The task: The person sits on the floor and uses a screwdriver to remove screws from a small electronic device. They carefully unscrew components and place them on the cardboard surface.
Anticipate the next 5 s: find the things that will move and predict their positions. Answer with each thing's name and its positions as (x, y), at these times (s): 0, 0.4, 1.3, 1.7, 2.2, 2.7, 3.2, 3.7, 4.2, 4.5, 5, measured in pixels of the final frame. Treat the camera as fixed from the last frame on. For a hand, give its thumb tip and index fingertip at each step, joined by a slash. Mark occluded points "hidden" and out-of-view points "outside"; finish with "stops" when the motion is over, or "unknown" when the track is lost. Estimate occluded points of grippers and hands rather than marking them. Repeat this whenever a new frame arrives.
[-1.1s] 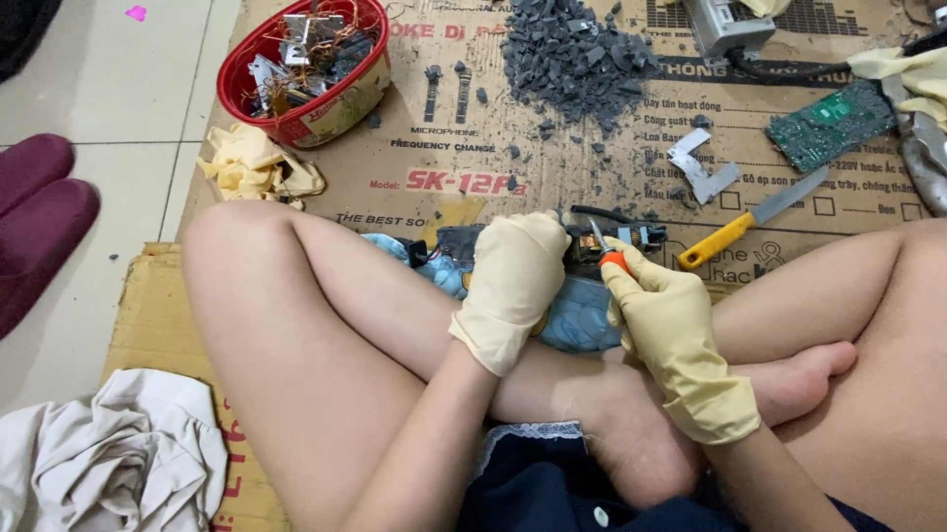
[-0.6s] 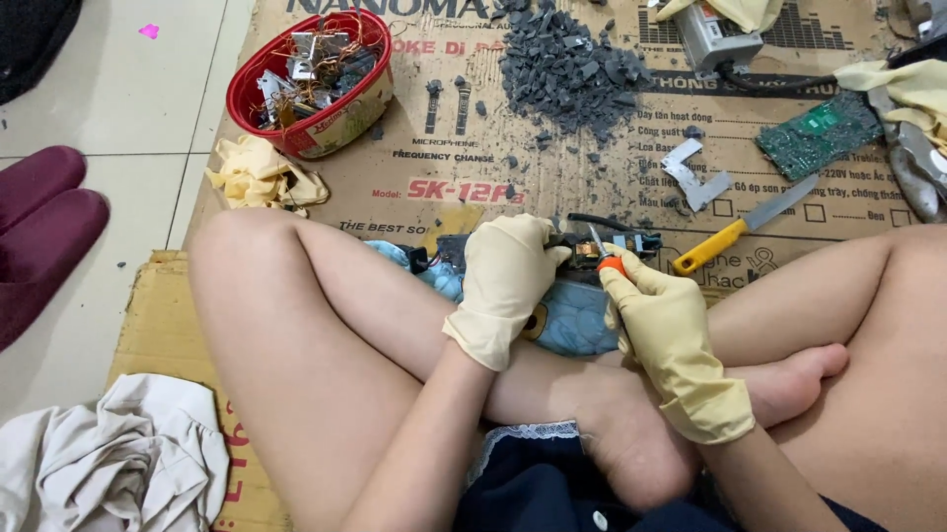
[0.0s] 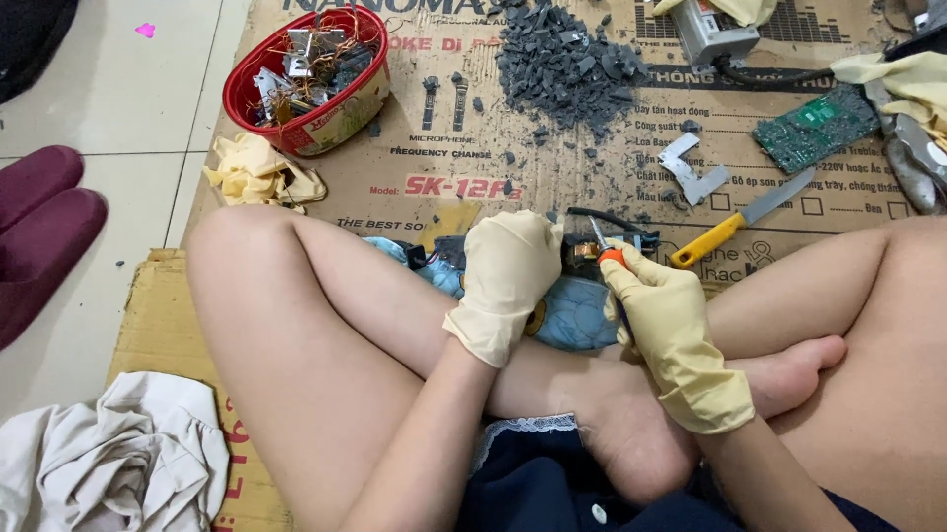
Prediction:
orange-handled screwdriver: (611, 260) (610, 260) (608, 259) (577, 281) (580, 285) (585, 272) (579, 259) (570, 257) (575, 255) (570, 262) (566, 265)
left hand: (559, 235)/(543, 243) (558, 240)/(549, 235) (555, 284)/(529, 231) (553, 262)/(532, 238) (553, 266)/(536, 238) (555, 264)/(542, 239) (554, 256)/(546, 228) (553, 254)/(545, 223) (551, 248)/(543, 220) (557, 232)/(547, 229) (549, 221)/(549, 218)
right hand: (613, 263)/(623, 247) (611, 263)/(620, 249) (609, 265)/(618, 248) (571, 294)/(578, 264) (581, 296)/(583, 274) (586, 283)/(585, 268) (585, 253)/(580, 261) (578, 253)/(576, 268) (574, 264)/(580, 241) (568, 273)/(574, 247) (562, 277)/(571, 252)

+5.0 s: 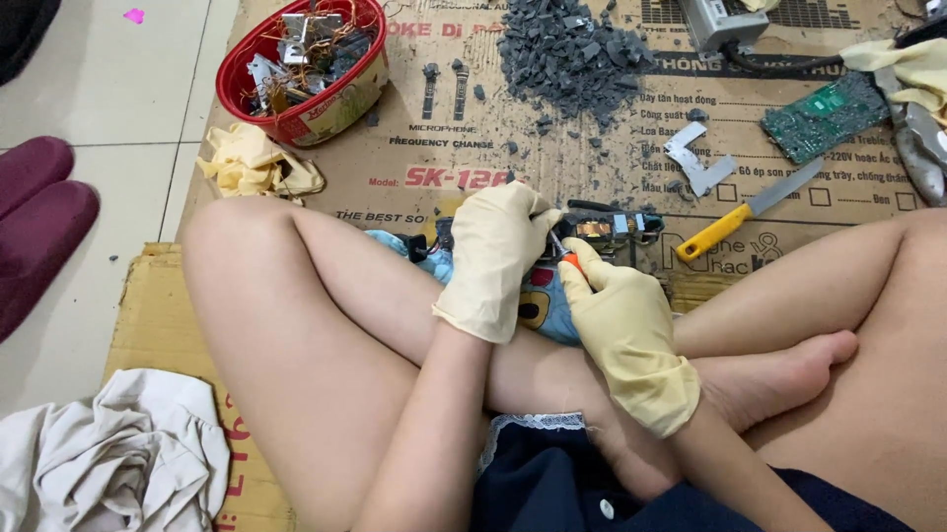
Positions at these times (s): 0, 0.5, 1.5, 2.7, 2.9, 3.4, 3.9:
orange-handled screwdriver: (570, 262) (575, 261) (577, 262) (575, 263) (584, 267) (604, 280) (593, 276)
left hand: (552, 216)/(553, 212) (547, 209)/(543, 214) (547, 206)/(535, 173) (546, 244)/(524, 225) (548, 245)/(530, 219) (552, 251)/(535, 226) (557, 255)/(546, 222)
right hand: (567, 274)/(575, 248) (571, 274)/(578, 249) (574, 272)/(582, 249) (567, 272)/(581, 251) (577, 279)/(579, 256) (613, 286)/(605, 270) (599, 282)/(595, 266)

